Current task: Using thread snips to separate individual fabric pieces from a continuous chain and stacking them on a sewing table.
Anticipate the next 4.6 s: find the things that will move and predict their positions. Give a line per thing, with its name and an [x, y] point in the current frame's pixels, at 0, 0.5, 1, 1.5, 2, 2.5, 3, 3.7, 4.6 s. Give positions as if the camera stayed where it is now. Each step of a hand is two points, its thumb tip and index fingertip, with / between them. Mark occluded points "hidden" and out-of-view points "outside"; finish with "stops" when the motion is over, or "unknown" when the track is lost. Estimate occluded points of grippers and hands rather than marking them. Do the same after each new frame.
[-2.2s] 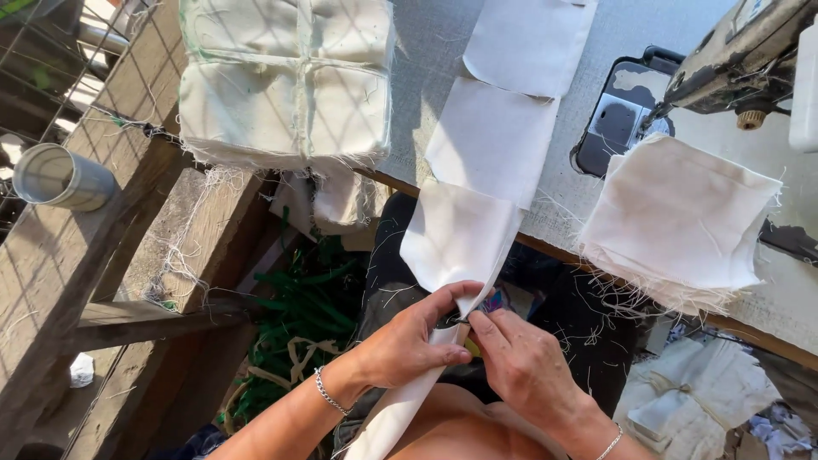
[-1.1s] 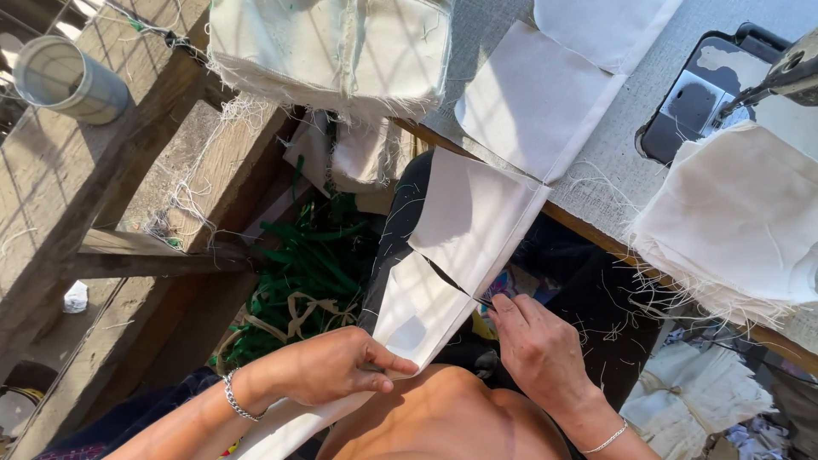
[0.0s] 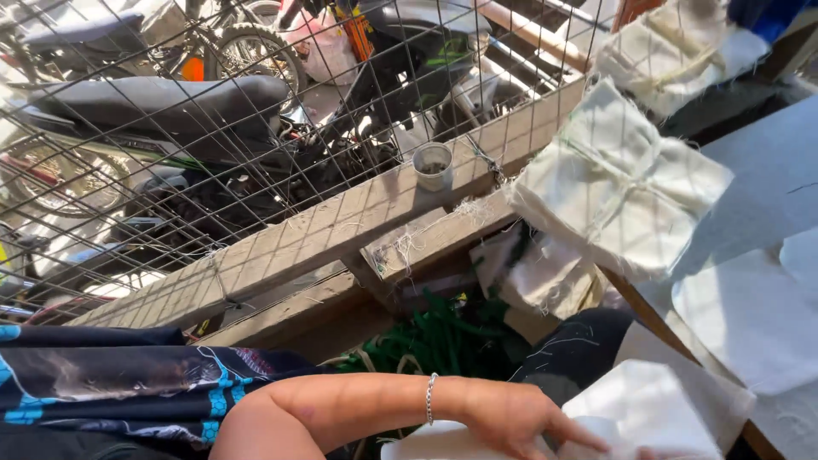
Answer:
chain of white fabric pieces: [748, 319] [748, 319] [748, 319] [748, 319] [748, 319] [748, 319] [748, 319] [767, 301] [736, 332]
white fabric piece 1: [435, 445] [564, 456] outside outside outside outside outside hidden hidden
white fabric piece 2: [639, 411] [616, 363] outside outside outside outside outside outside outside
white fabric piece 3: [697, 377] [697, 377] [697, 377] [697, 377] [697, 377] [697, 377] [697, 377] [695, 434] outside
white fabric piece 4: [741, 319] [741, 319] [741, 319] [741, 319] [741, 319] [741, 319] [741, 319] [684, 320] [651, 427]
left hand: outside/[607, 448] outside outside outside outside outside outside [665, 418]/[668, 407] outside

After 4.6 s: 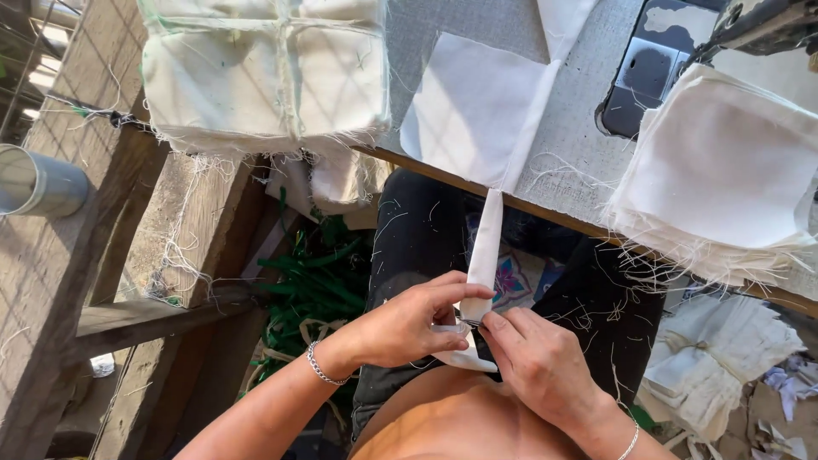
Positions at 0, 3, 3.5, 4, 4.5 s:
chain of white fabric pieces: [483, 128] [491, 64] stops
white fabric piece 3: [463, 354] hidden hidden hidden [611, 290]
white fabric piece 4: [483, 256] hidden hidden [599, 244] [776, 334]

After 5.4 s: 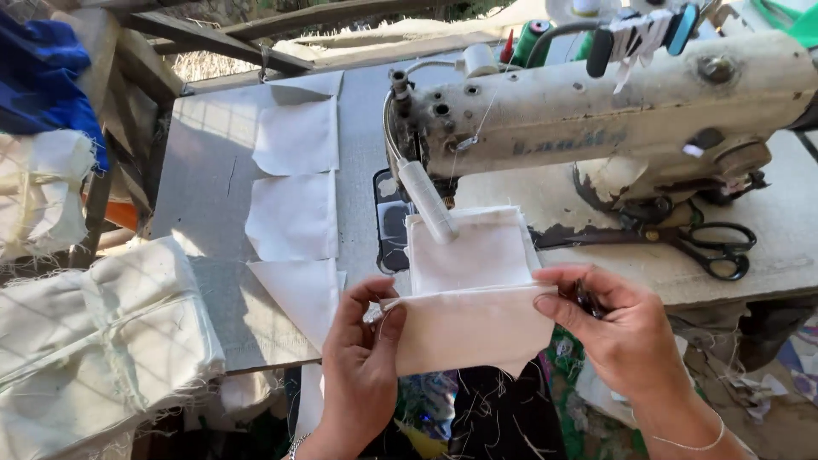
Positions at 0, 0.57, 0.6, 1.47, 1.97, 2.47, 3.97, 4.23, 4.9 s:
black thread snips: [589, 302] [520, 227] [517, 231] [423, 355] [350, 451] outside outside [354, 459] outside
chain of white fabric pieces: [297, 224] [297, 224] [297, 224] [263, 220] [288, 286] [287, 302] [288, 256] stops
white fabric piece 3: [463, 296] [469, 218] [467, 220] hidden hidden hidden hidden hidden hidden
white fabric piece 4: [467, 332] [476, 266] [475, 268] [466, 253] stops
white fabric piece 5: [311, 399] [311, 399] [311, 399] [307, 416] outside outside outside outside outside
white fabric piece 6: [300, 294] [300, 294] [300, 294] [274, 329] [311, 372] [301, 414] outside [341, 416] outside
left hand: [398, 312]/[394, 287] [422, 232]/[415, 217] [421, 233]/[414, 217] [275, 434]/[291, 396] outside/[327, 414] outside outside outside outside
right hand: [541, 304]/[538, 280] [507, 231]/[509, 218] [507, 233]/[506, 218] unknown

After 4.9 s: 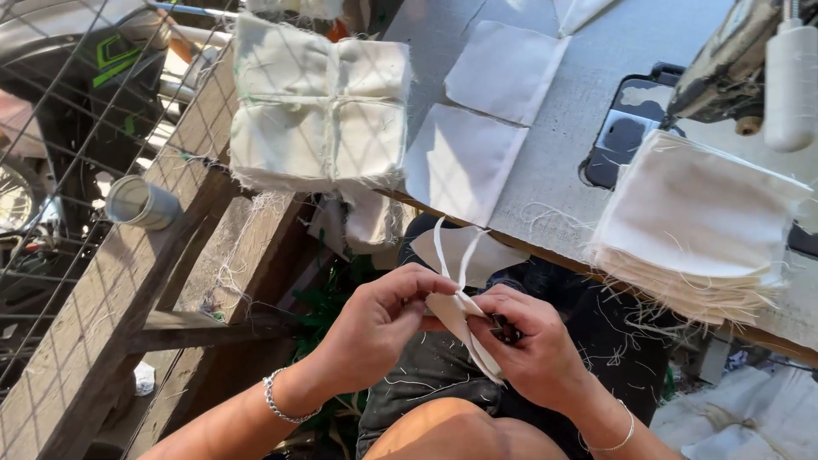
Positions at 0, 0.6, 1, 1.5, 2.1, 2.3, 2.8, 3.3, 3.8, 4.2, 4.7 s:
black thread snips: [505, 328] [575, 338] outside [807, 220] [649, 344] [606, 348] [562, 366] [459, 337] [433, 338] [432, 342] [445, 338]
chain of white fabric pieces: [483, 128] [483, 128] [483, 128] [483, 128] [495, 114] [496, 112] [488, 136] [461, 166] [476, 174] [481, 171] [495, 200]
white fabric piece 5: [454, 313] [521, 367] [620, 357] [679, 217] stops
white fabric piece 6: [478, 313] [525, 311] [665, 276] hidden hidden hidden hidden hidden hidden hidden hidden
white fabric piece 7: [467, 252] [467, 252] [467, 252] [467, 252] [504, 270] [486, 261] [443, 318] [421, 369] [423, 381] [422, 384] outside
white fabric piece 8: [463, 164] [463, 164] [463, 164] [463, 164] [463, 164] [463, 164] [443, 207] [406, 267] [430, 280] [426, 283] [352, 375]
white fabric piece 9: [505, 70] [505, 70] [505, 70] [505, 70] [505, 70] [505, 70] [490, 109] [419, 166] [419, 166] [419, 166] [361, 274]
left hand: [424, 301]/[457, 294] [512, 315]/[502, 312] [601, 269]/[586, 268] [538, 169]/[527, 166] [484, 239]/[468, 241] [460, 246]/[450, 238] [419, 295]/[418, 297] [387, 359]/[427, 323] [408, 373]/[444, 315] [402, 379]/[442, 318] [294, 459]/[359, 431]
right hand: [469, 321]/[458, 307] [535, 351]/[516, 331] [782, 354]/[774, 328] [768, 216]/outside [608, 348]/[612, 324] [570, 349]/[577, 326] [527, 368]/[532, 334] [455, 344]/[459, 331] [442, 345]/[438, 331] [442, 355]/[441, 343] [448, 347]/[454, 340]

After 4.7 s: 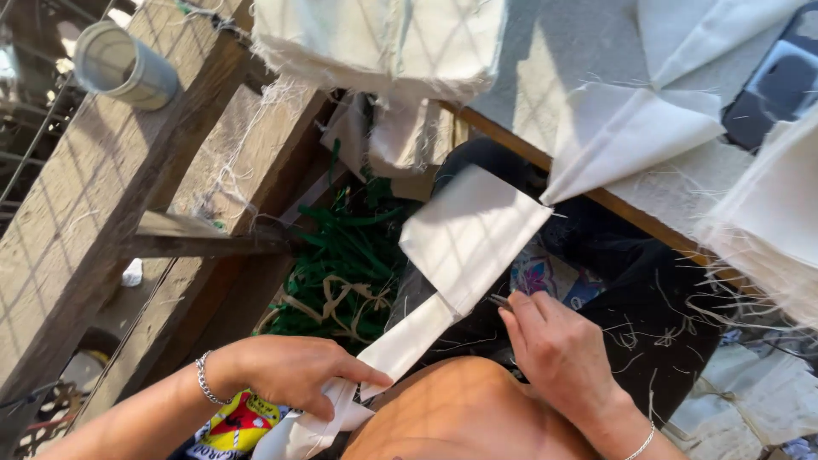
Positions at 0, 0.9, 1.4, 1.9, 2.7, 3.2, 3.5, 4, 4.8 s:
black thread snips: [501, 302] [497, 354] [474, 348] [530, 297] [587, 230] [582, 263] hidden hidden [592, 248]
chain of white fabric pieces: [601, 147] [600, 159] [620, 157] [710, 29] [711, 20] stops
white fabric piece 7: [313, 422] [300, 446] [303, 447] [387, 381] [444, 347] [532, 342] [537, 327] [526, 305] [513, 278]
white fabric piece 8: [406, 339] [400, 365] [419, 385] [450, 318] [530, 223] [554, 294] [610, 325] [486, 237] [570, 218]
white fabric piece 9: [476, 236] [497, 238] stops
left hand: [325, 411]/[392, 385] [322, 436]/[388, 409] [320, 439]/[393, 412] [378, 398]/[446, 333] [487, 306]/[507, 288] [572, 318]/[569, 316] [570, 280]/[560, 276] [486, 401]/[476, 397] [520, 232]/[505, 222]
right hand: [505, 312]/[512, 305] [501, 356]/[521, 380] [475, 359]/[494, 372] [485, 289]/[497, 247] [531, 243]/[547, 260] [537, 290]/[518, 280] [616, 274]/[569, 254] [536, 227]/[525, 232] [543, 257]/[523, 252]

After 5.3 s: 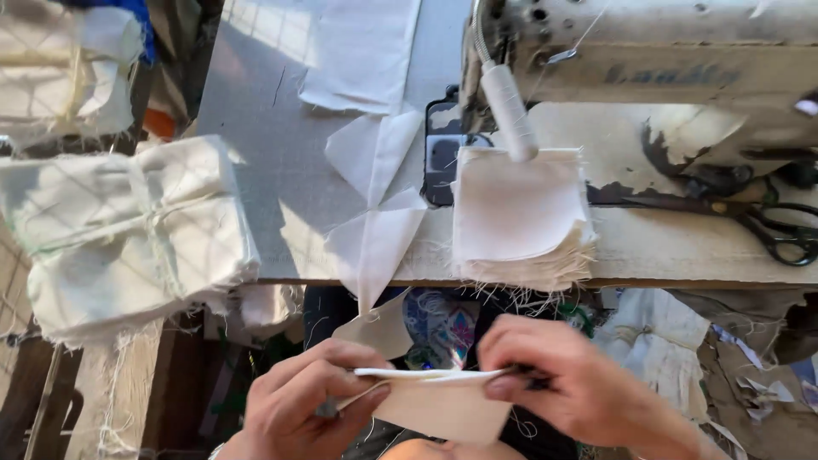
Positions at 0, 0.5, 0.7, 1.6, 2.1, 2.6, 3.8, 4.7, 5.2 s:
black thread snips: [533, 378] [584, 237] [596, 201] [592, 233] hidden hidden hidden [384, 408] [411, 358]
chain of white fabric pieces: [373, 151] [373, 151] [373, 151] [373, 151] [405, 169] [359, 211] [363, 205] [341, 210] [341, 210]
white fabric piece 7: [437, 402] [525, 208] [516, 210] [524, 214] [505, 206] stops
white fabric piece 9: [381, 332] [381, 332] [381, 332] [402, 325] [415, 321] [390, 368] [376, 452] outside outside
white fabric piece 10: [374, 249] [374, 249] [374, 249] [374, 249] [410, 244] [356, 270] [359, 310] [304, 429] [364, 352]
left hand: [388, 384]/[360, 394] [460, 151]/[463, 154] [456, 152]/[457, 154] [484, 178]/[455, 150] [398, 318]/[379, 313] [329, 370]/[353, 335] [295, 423]/[342, 368] outside outside/[293, 396]
right hand: [489, 384]/[494, 383] [576, 170]/[575, 160] [562, 206]/[570, 180] [559, 247]/[575, 212] [573, 295]/[555, 274] unknown

